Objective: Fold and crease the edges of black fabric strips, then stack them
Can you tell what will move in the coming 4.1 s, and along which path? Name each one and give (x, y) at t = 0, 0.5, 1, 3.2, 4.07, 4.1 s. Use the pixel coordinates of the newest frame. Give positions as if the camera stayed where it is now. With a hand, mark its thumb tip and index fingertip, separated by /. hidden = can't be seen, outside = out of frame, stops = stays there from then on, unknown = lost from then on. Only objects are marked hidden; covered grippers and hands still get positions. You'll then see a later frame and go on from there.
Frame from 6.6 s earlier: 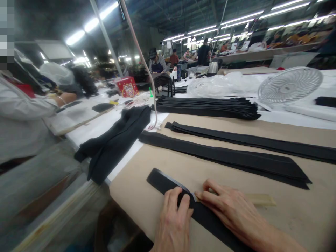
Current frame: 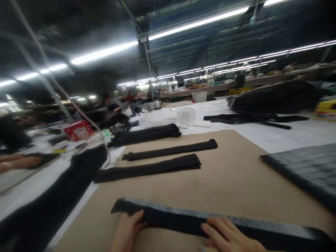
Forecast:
wooden creasing tool: hidden hidden (221, 189) (252, 221) (265, 230) (268, 230)
black fabric strip with glued edge: (210, 224) (189, 218) (170, 212) (200, 215) (180, 213) (178, 212)
plain black fabric strip: (152, 169) (152, 169) (156, 168) (188, 226) (173, 227) (173, 226)
left hand: (141, 209)/(140, 210) (160, 174)/(161, 170) (170, 162)/(167, 159) (168, 225)/(162, 224) (165, 225)/(163, 219) (164, 225)/(162, 218)

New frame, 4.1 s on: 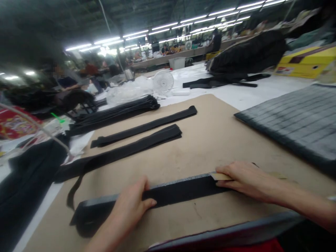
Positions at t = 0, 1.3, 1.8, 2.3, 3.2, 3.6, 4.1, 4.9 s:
wooden creasing tool: (244, 178) (264, 172) (279, 171) (276, 173) (263, 168) (254, 160) (255, 160) (263, 163)
black fabric strip with glued edge: (165, 183) (181, 182) (181, 181) (182, 182) (176, 184) (181, 182) (182, 180) (179, 181)
plain black fabric strip: (162, 195) (189, 189) (194, 186) (190, 188) (179, 193) (186, 189) (188, 186) (184, 189)
left hand: (152, 201)/(149, 194) (196, 221)/(194, 196) unknown
right hand: (219, 180)/(226, 184) (246, 182)/(252, 174) (256, 173)/(264, 174) (262, 174)/(260, 171) (239, 169)/(231, 168) (236, 171)/(233, 167) (242, 168)/(241, 170) (257, 169)/(241, 172)

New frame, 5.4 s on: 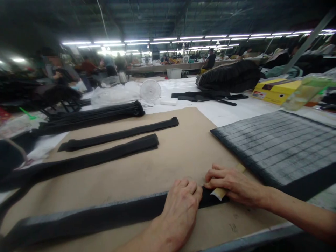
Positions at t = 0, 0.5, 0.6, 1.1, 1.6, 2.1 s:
wooden creasing tool: (229, 181) (230, 185) (233, 183) (233, 182) (227, 171) (212, 173)
left hand: (198, 198)/(202, 194) (200, 200)/(204, 193) (201, 201)/(204, 193) (203, 199)/(206, 192) (206, 209)/(203, 192) (190, 211)/(188, 195)
right hand: (221, 187)/(207, 193) (224, 189)/(210, 192) (226, 189)/(207, 185) (234, 190)/(213, 192) (206, 177)/(197, 164) (197, 186)/(202, 191)

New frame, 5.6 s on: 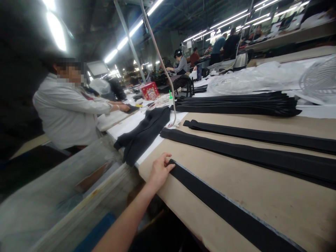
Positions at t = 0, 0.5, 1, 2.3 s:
black fabric strip with glued edge: (231, 200) (236, 204) (280, 232) (294, 244)
plain black fabric strip: (227, 209) (231, 213) (273, 244) outside
left hand: (173, 165)/(173, 158) (172, 165)/(172, 156) (230, 242)/(241, 221) (269, 248)/(291, 248)

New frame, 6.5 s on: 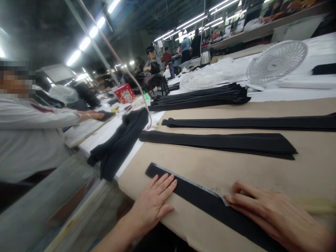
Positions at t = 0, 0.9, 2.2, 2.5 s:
wooden creasing tool: (284, 202) (285, 204) (248, 189) (235, 184)
black fabric strip with glued edge: (216, 195) (222, 201) (201, 191) (195, 188)
plain black fabric strip: (213, 206) (222, 213) (203, 202) (196, 198)
left hand: (173, 208)/(177, 183) (213, 215)/(219, 202) (191, 204)/(194, 190) (181, 195)/(188, 189)

